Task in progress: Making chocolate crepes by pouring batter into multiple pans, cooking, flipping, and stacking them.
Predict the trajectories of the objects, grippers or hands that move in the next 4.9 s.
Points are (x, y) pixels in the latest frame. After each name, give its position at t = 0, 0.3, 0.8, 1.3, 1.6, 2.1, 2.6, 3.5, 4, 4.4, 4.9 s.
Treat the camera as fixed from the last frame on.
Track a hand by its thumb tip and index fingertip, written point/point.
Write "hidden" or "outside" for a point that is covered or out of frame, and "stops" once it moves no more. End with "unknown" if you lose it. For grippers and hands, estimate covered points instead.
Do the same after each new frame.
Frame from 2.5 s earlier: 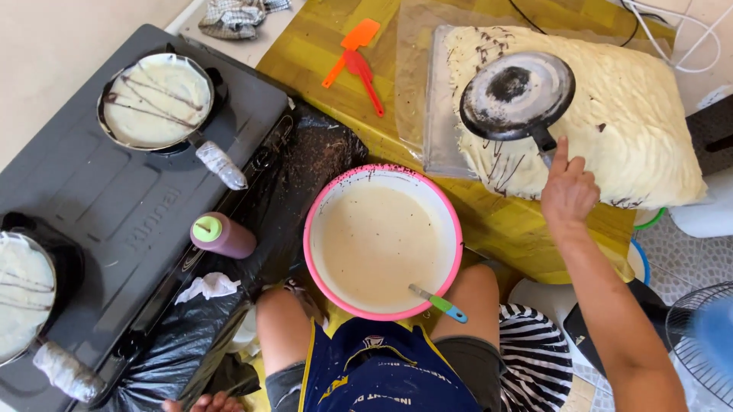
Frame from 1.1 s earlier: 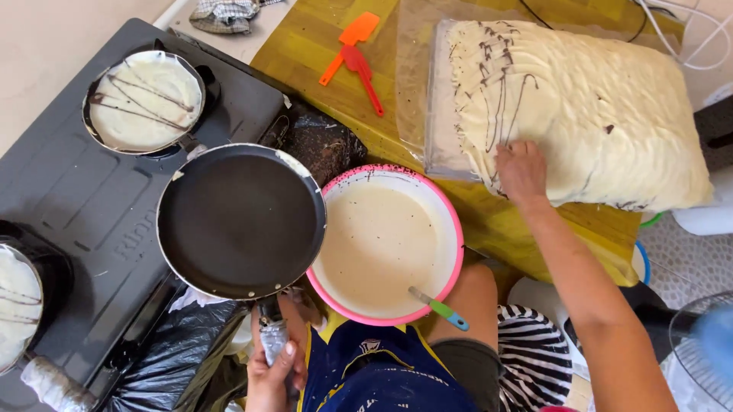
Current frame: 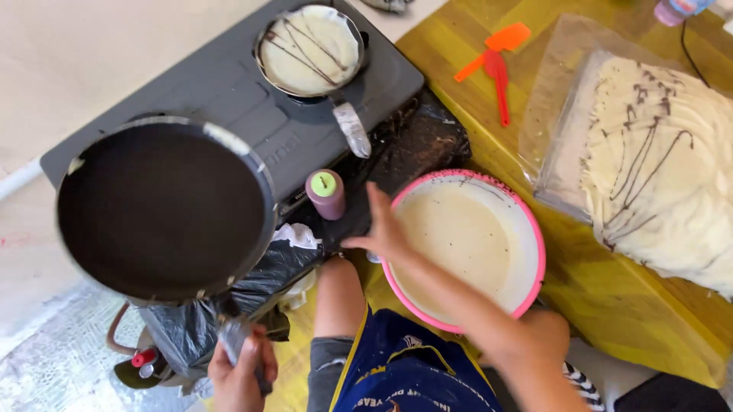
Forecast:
small frying pan with wrapped handle: (166, 212) (246, 230) (460, 270) (447, 246) (251, 211) (390, 236) (438, 244) (436, 231) (476, 218) (485, 280) (509, 276)
chocolate squeeze bottle with green cap: (326, 193) (356, 194) (509, 268) (542, 263) (382, 192) (334, 193) stops
metal ladle with green handle: (516, 337) (516, 337) (516, 337) (516, 337) (520, 335) (524, 334) (534, 288) (512, 239) (514, 276) (516, 274) (551, 288)
left hand: (254, 341)/(258, 330) (282, 341)/(287, 345) (422, 337)/(413, 353) (409, 324)/(405, 338) (292, 332)/(298, 338) (359, 342)/(356, 343) (383, 293)/(359, 300) (386, 280)/(385, 303) (433, 297)/(433, 315) (435, 294)/(423, 313) (437, 335)/(428, 348)
right hand: (344, 244)/(370, 184) (338, 204)/(363, 168) (517, 289)/(523, 252) (524, 276)/(551, 245) (368, 220)/(388, 177) (479, 302)/(485, 300) (589, 317)/(589, 323) (578, 310)/(574, 287) (603, 364)/(597, 329) (570, 341)/(572, 317) (619, 380)/(621, 347)

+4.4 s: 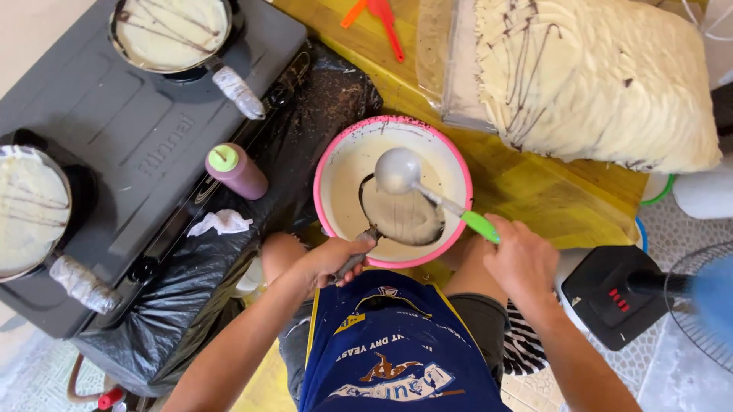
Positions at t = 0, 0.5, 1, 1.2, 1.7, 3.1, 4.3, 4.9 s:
small frying pan with wrapped handle: (402, 209) (423, 200) (405, 197) (373, 192) (390, 199) (182, 23) (179, 38) (179, 38)
small frying pan with wrapped handle: (172, 29) (172, 29) (172, 29) (172, 29) (172, 29) outside (563, 63) (217, 188)
metal ladle with green handle: (440, 200) (473, 201) (482, 180) (463, 216) (431, 254) (450, 258) stops
left hand: (370, 241)/(365, 262) (384, 279)/(381, 293) (363, 273)/(358, 286) (332, 259)/(310, 263) (328, 257)/(312, 263) (244, 96)/(258, 114) (352, 253)/(378, 266) (341, 293)/(325, 263)
right hand: (492, 240)/(490, 219) (536, 257)/(530, 229) (523, 234)/(533, 207) (496, 253)/(499, 236) (447, 269)/(449, 265) (370, 60)/(342, 62) (601, 154)/(610, 117) (329, 259)/(334, 287)

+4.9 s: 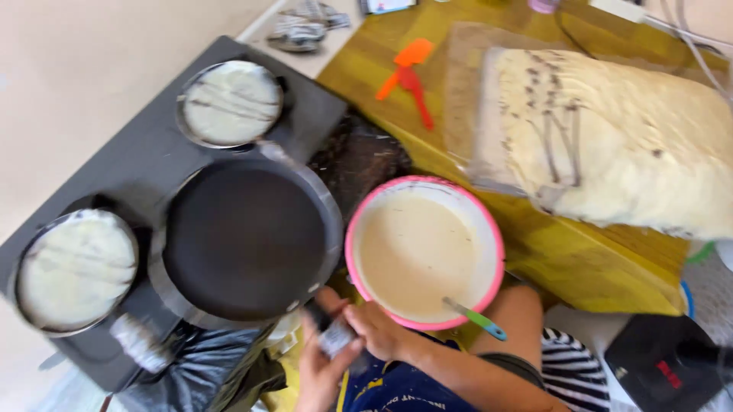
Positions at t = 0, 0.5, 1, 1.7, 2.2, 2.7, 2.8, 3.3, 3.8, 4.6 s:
small frying pan with wrapped handle: (246, 240) (201, 296) (400, 265) (327, 249) (245, 272) (380, 261) (386, 258) (392, 249) (375, 237) (419, 247)
chocolate squeeze bottle with green cap: (279, 230) (291, 230) (437, 240) (415, 223) (340, 226) (270, 228) stops
metal ladle with green handle: (475, 319) (475, 319) (475, 319) (475, 319) (470, 305) (465, 290) (471, 283) (457, 276) (448, 242) (457, 257)
left hand: (359, 347)/(343, 314) (272, 398)/(274, 394) (392, 348)/(388, 359) (348, 353)/(348, 358) (307, 388)/(301, 386) (364, 337)/(344, 355) (363, 328)/(339, 340) (360, 294)/(355, 314) (343, 297)/(350, 320) (382, 279)/(384, 304)
right hand: (348, 313)/(352, 341) (278, 243)/(290, 206) (443, 257)/(450, 223) (401, 231)/(414, 195) (321, 256)/(314, 217) (491, 294)/(489, 296) (502, 294)/(501, 289) (519, 310)/(508, 290) (515, 278)/(500, 259) (523, 304)/(513, 277)

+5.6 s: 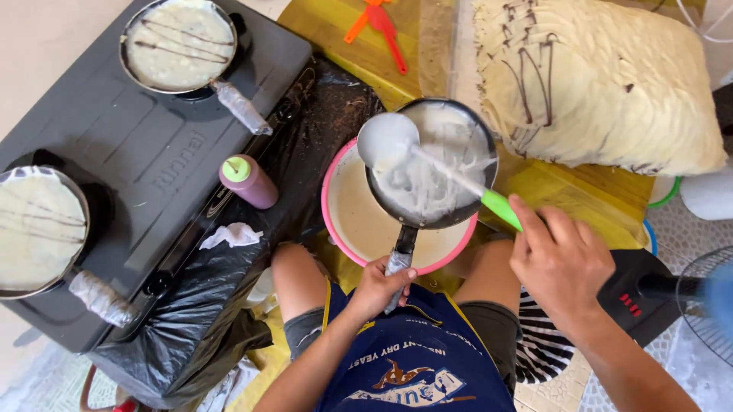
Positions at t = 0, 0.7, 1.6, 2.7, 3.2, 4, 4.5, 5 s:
small frying pan with wrapped handle: (432, 162) (392, 189) (369, 195) (29, 226) (44, 229) stops
small frying pan with wrapped handle: (38, 231) (38, 231) (38, 231) (288, 120) (558, 83) (430, 51) (172, 253) (296, 215)
chocolate squeeze bottle with green cap: (250, 182) (250, 182) (250, 182) (250, 182) (250, 182) (250, 182) (262, 188) (381, 212)
metal ladle with green handle: (449, 173) (480, 193) hidden hidden (463, 263) stops
left hand: (413, 274)/(409, 274) (361, 261)/(355, 271) (356, 263)/(352, 268) (102, 280)/(131, 279) unknown
right hand: (537, 219)/(518, 194) (526, 242)/(531, 217) (385, 262)/(392, 241) (390, 213)/(365, 216) (546, 195)/(556, 187) (478, 188)/(449, 190) (259, 229)/(284, 168) (361, 231)/(378, 189)

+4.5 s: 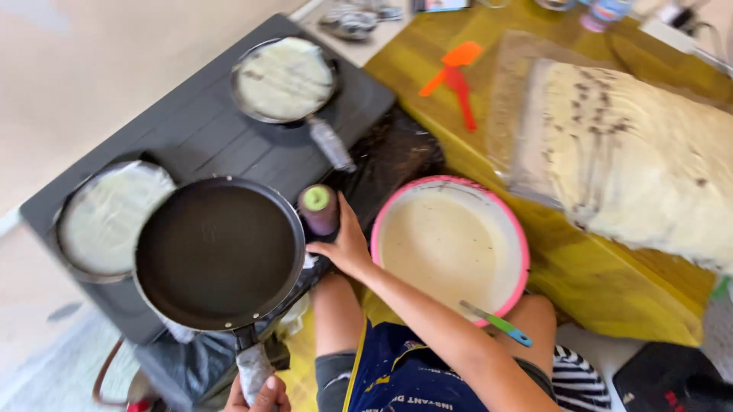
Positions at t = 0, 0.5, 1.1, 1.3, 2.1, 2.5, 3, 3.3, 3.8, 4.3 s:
small frying pan with wrapped handle: (220, 253) (340, 242) (448, 261) (429, 247) (277, 236) (412, 234) (418, 238) (420, 225) (414, 219) (456, 241)
chocolate squeeze bottle with green cap: (320, 211) (437, 257) (519, 289) (516, 272) (365, 226) (301, 207) stops
metal ladle with green handle: (496, 323) (496, 323) (496, 323) (496, 323) (490, 293) (487, 279) (505, 279) (486, 254) (492, 234) (493, 256)
left hand: (269, 383)/(267, 370) (338, 340)/(338, 348) (418, 342)/(409, 354) (399, 331)/(396, 343) (322, 356)/(315, 352) (382, 314)/(358, 321) (386, 290)/(368, 304) (392, 277)/(380, 292) (392, 299)/(393, 313) (421, 278)/(416, 301)
right hand: (308, 248)/(342, 195) (410, 272)/(431, 233) (498, 296)/(521, 275) (490, 269)/(508, 245) (398, 266)/(404, 243) (519, 291)/(516, 293) (558, 317)/(554, 296) (538, 301)/(534, 276) (544, 286)/(541, 261) (538, 309)/(539, 281)

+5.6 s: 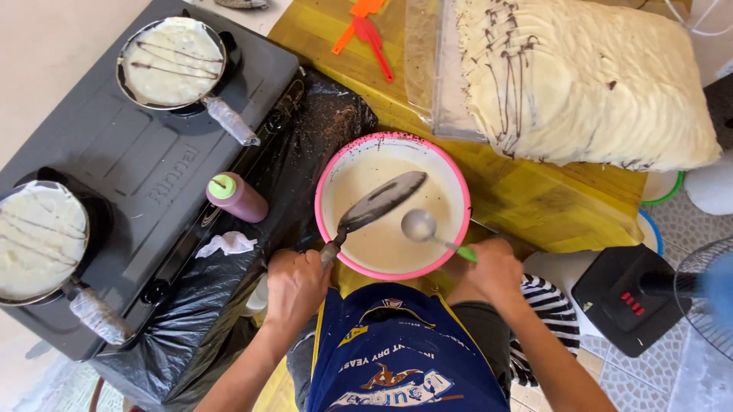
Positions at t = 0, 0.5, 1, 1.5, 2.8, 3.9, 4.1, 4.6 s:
small frying pan with wrapped handle: (173, 63) (173, 63) (173, 63) (168, 9) (532, 105) (524, 93) (502, 72) (397, 91)
small frying pan with wrapped handle: (381, 201) (366, 212) (351, 201) (250, 86) (172, 76) stops
metal ladle with green handle: (442, 241) (429, 260) (441, 268) stops
left hand: (334, 255)/(312, 269) (321, 263)/(312, 271) (341, 268)/(329, 275) (286, 179)/(296, 196) (291, 183)/(311, 193) (365, 243)/(373, 246) (370, 246)/(377, 247) (394, 240)/(377, 218)
right hand: (473, 266)/(468, 251) (447, 272)/(444, 264) (324, 163)/(323, 144) (244, 71)/(228, 82) (592, 184)/(580, 152) (590, 169)/(577, 132) (575, 120)/(559, 90) (454, 178)/(463, 161)

